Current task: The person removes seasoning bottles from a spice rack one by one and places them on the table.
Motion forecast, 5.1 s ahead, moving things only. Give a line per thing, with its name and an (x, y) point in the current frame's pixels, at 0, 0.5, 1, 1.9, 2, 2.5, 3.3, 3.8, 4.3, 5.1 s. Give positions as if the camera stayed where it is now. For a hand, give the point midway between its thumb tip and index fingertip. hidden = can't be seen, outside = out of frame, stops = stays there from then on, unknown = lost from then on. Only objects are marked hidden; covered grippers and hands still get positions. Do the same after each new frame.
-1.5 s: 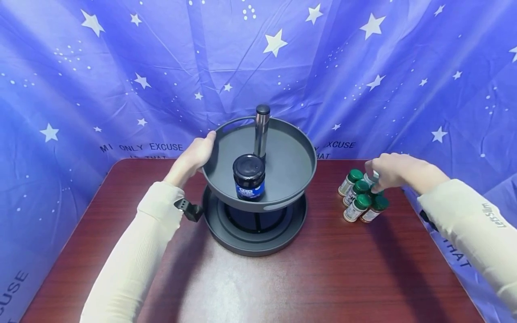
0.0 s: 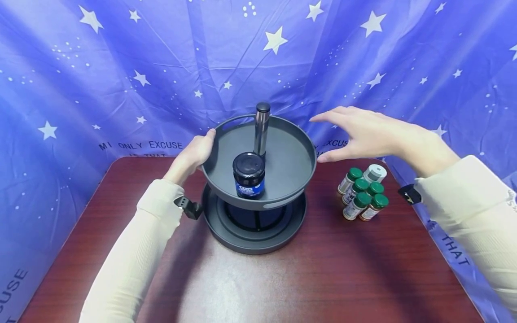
dark jar with black lid and blue label: (250, 175) (250, 175) (250, 175) (250, 175) (250, 175) (248, 178) (251, 178) (265, 171) (279, 166) (306, 147)
right hand: (321, 138) (295, 151) (270, 163) (236, 200) (236, 201) (235, 187) (249, 187) (262, 179) (274, 171) (306, 146)

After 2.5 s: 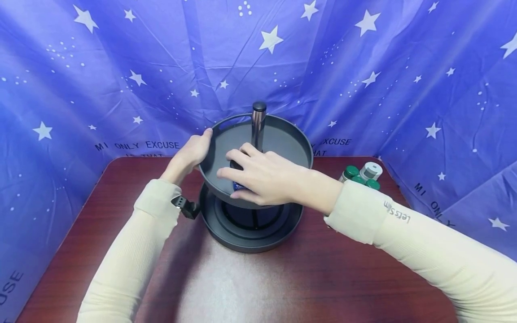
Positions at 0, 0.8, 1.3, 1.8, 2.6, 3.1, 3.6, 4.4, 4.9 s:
dark jar with black lid and blue label: (245, 177) (248, 176) (262, 169) (275, 164) (303, 146) (319, 140) (331, 143) (349, 153) (357, 162)
right hand: (232, 186) (246, 186) (259, 177) (271, 170) (302, 144) (317, 141) (332, 144) (348, 151) (360, 161)

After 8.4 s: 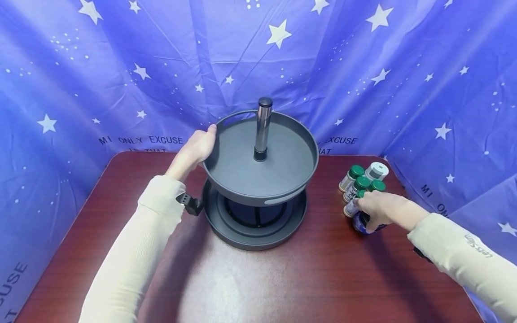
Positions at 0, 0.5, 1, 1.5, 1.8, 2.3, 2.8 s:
right hand: (371, 223) (373, 221) (372, 218) (374, 216) (376, 217) (371, 213) (368, 208)

